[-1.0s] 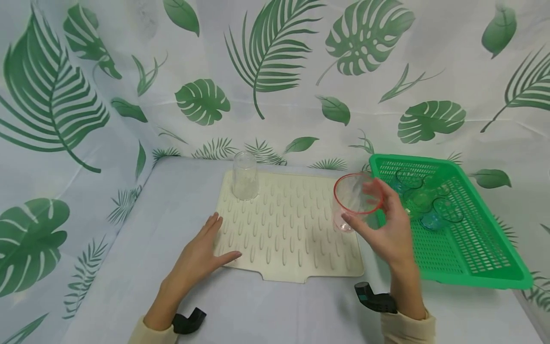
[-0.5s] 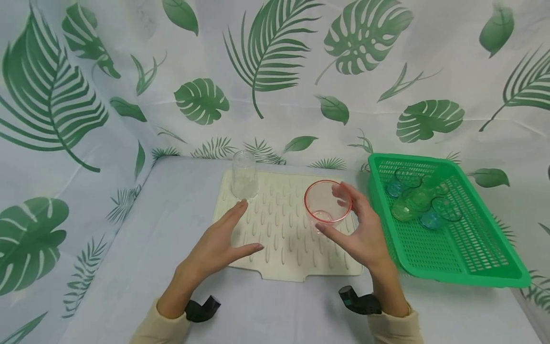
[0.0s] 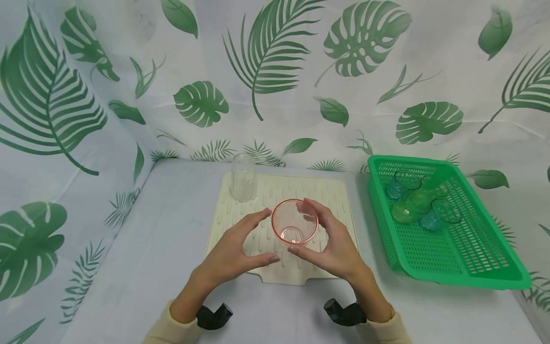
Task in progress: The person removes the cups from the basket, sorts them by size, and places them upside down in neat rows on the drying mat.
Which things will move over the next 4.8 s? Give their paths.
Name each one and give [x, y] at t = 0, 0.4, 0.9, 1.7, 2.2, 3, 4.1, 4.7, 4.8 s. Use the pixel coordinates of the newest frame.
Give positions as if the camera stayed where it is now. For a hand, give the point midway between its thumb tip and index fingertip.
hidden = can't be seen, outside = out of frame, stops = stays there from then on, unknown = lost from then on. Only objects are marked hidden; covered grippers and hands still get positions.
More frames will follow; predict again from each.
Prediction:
tall pink transparent cup: [294, 226] [283, 237] [278, 241] [274, 242] [270, 237] [273, 224] [292, 220] [297, 213] [298, 211]
left hand: [284, 233] [286, 236] [285, 240] [283, 241] [278, 237] [261, 227] [268, 232] [252, 236] [250, 237]
right hand: [306, 224] [295, 233] [292, 242] [278, 243] [278, 238] [304, 225] [324, 208] [319, 202] [320, 200]

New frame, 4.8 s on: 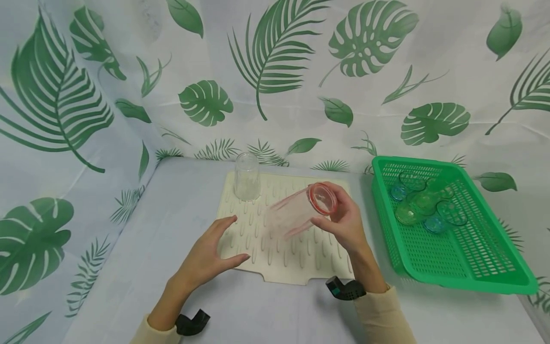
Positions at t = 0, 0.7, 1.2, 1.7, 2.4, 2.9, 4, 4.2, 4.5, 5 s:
tall pink transparent cup: [301, 211] [299, 185] [295, 181] [291, 180] stops
left hand: [253, 236] [241, 244] [236, 246] stops
right hand: [323, 200] [318, 170] [310, 167] [303, 166] [301, 167] [301, 166] [323, 158] [329, 156] [346, 151] [382, 154]

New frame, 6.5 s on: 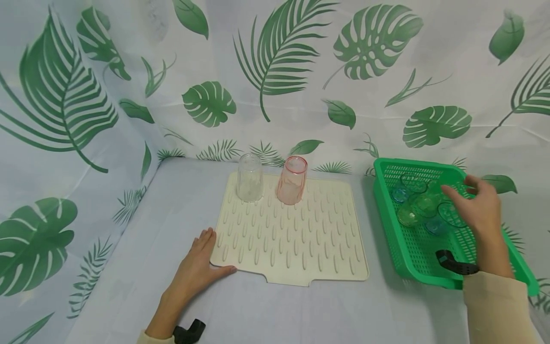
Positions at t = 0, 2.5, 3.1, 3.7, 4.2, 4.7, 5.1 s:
short blue transparent cup: [443, 219] [445, 219] [450, 216] [461, 202] [463, 190] [448, 188] [434, 190]
right hand: [465, 181] [463, 218] [469, 212] [486, 195] [481, 181] [465, 177] [449, 182]

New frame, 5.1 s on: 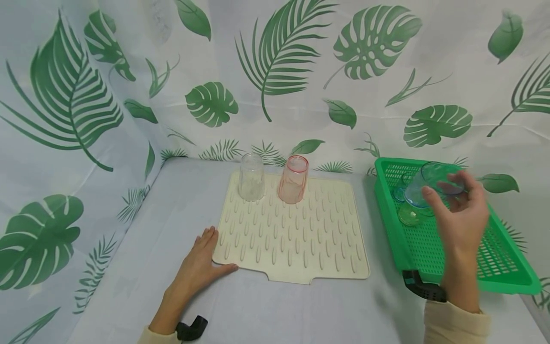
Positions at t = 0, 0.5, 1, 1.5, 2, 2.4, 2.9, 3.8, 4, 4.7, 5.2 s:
short blue transparent cup: [431, 186] [412, 191] [398, 194] [380, 197] [360, 201] [342, 207] [317, 217] [292, 234] [288, 238] [285, 241] [282, 241]
right hand: [449, 180] [429, 189] [414, 192] [394, 195] [374, 201] [354, 205] [329, 215] [303, 232] [300, 235] [297, 239] [291, 242]

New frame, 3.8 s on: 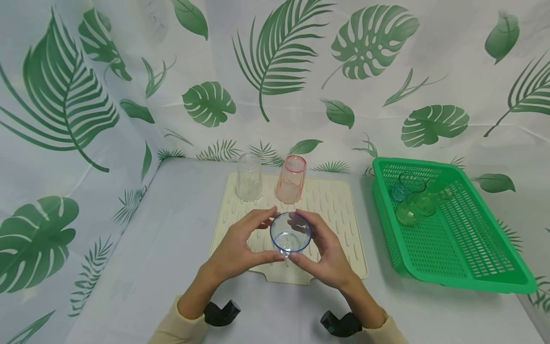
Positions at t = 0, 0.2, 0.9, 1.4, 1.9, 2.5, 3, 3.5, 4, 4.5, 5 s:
short blue transparent cup: [290, 235] [286, 238] [283, 242] [280, 242] [276, 238] [279, 233] [285, 236] [293, 229] [297, 221] [289, 210] [271, 207]
left hand: [290, 232] [291, 236] [292, 242] [291, 240] [285, 235] [274, 233] [272, 239] [258, 237] [243, 242] [237, 246] unknown
right hand: [301, 233] [298, 235] [295, 240] [289, 243] [279, 248] [297, 235] [306, 231] [313, 223] [317, 214] [308, 205] [285, 200]

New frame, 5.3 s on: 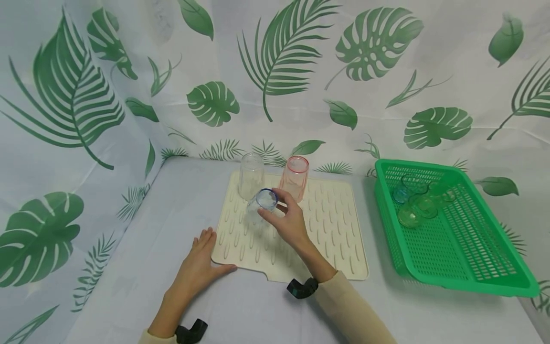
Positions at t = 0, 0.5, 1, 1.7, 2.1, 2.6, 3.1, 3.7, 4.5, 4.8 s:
short blue transparent cup: [262, 205] [254, 206] [250, 206] stops
right hand: [275, 199] [265, 199] [259, 200] [259, 197] [260, 197] [259, 197] [263, 194] [281, 191] [333, 171] [361, 164]

